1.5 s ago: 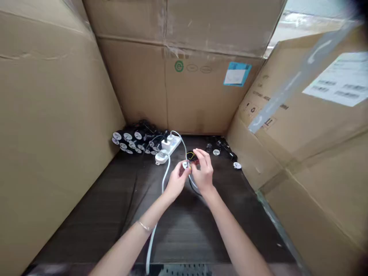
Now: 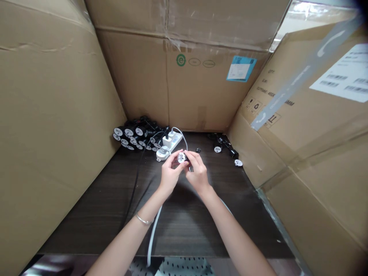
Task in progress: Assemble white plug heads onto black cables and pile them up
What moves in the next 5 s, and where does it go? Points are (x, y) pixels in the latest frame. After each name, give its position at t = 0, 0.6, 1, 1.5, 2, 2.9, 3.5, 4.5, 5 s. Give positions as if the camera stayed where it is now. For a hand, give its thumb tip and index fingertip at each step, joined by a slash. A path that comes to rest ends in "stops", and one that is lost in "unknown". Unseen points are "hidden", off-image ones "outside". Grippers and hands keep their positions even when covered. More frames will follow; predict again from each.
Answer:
left hand: (186, 162)/(182, 151) (187, 162)/(183, 150) (184, 160)/(180, 148) (185, 159)/(186, 154) (181, 159)/(182, 157) (183, 159)/(182, 152) (184, 161)/(182, 151) (181, 159)/(185, 154) (179, 157)/(183, 154)
right hand: (187, 163)/(185, 150) (184, 165)/(186, 154) (185, 165)/(181, 157) (185, 164)/(189, 151) (184, 161)/(183, 156) stops

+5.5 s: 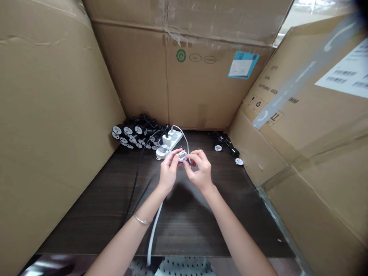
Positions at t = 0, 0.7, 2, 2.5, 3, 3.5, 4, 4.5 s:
black cable with round white plug head: (182, 156) (183, 158) (187, 163) stops
left hand: (179, 155)/(182, 150) (181, 155)/(184, 151) (185, 160)/(188, 155) (186, 160)/(187, 154) (185, 160)/(186, 154) (185, 159)/(187, 155) (186, 161)/(187, 155) (190, 164)/(188, 153)

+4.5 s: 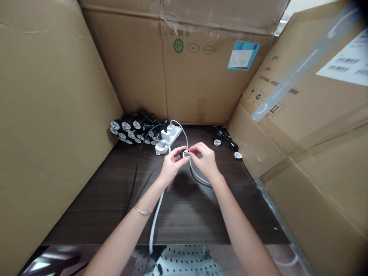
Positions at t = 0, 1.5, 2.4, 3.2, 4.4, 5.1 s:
left hand: (189, 158)/(187, 147) (186, 156)/(185, 146) (182, 152)/(184, 146) (183, 156)/(183, 147) (183, 153)/(183, 145) (180, 152)/(181, 143)
right hand: (191, 152)/(189, 153) (187, 154)/(184, 148) (185, 151)/(182, 148) stops

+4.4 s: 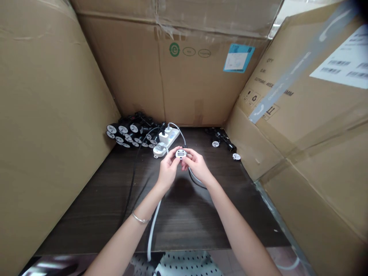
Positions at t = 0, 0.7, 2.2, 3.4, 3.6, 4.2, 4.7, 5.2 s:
black cable with round white plug head: (181, 153) (180, 154) (180, 158) (184, 149) (175, 132) (145, 122) (139, 124) (139, 124)
left hand: (181, 156)/(181, 147) (178, 155)/(179, 146) (179, 156)/(179, 152) (175, 155)/(167, 141) (172, 154)/(173, 148) (175, 156)/(178, 153) (177, 158)/(180, 157) (179, 157)/(182, 156)
right hand: (182, 157)/(179, 151) (182, 155)/(180, 150) (181, 156)/(178, 153) (188, 151)/(187, 145) (177, 135)/(178, 129) (145, 120)/(148, 119) (145, 133)/(150, 130) (188, 121)/(191, 120)

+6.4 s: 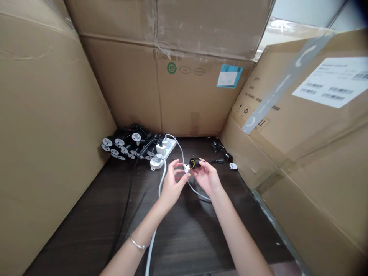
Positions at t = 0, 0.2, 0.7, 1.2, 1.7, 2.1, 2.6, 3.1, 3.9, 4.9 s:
black cable with round white plug head: (193, 164) (192, 165) (191, 165) (187, 166) (186, 167) (185, 167) (187, 168) (183, 172) (180, 175) (184, 173)
left hand: (188, 174)/(179, 161) (187, 174)/(183, 165) (188, 173)/(182, 169) (180, 167)/(176, 166) (183, 170)/(180, 162) (186, 173)/(180, 161) (184, 171)/(184, 167) (189, 173)/(190, 166) (184, 174)/(182, 167) (188, 177)/(188, 165)
right hand: (200, 163)/(201, 159) (198, 166)/(199, 162) (196, 165)/(197, 161) (191, 170)/(193, 162) (190, 170)/(190, 163) (190, 170)/(189, 164) (189, 169)/(188, 166) (188, 167)/(181, 170) (191, 166)/(180, 167) (188, 172)/(184, 163)

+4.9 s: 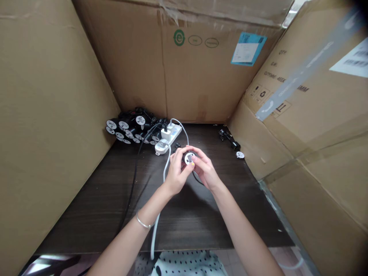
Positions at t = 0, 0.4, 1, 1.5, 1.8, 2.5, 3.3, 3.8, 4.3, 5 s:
left hand: (193, 162)/(193, 150) (188, 159)/(191, 146) (187, 155)/(189, 144) (188, 158)/(189, 145) (189, 158)/(190, 145) (184, 153)/(185, 145) (188, 155)/(191, 151) (187, 155)/(190, 151) (189, 156)/(191, 151) (190, 157)/(191, 154)

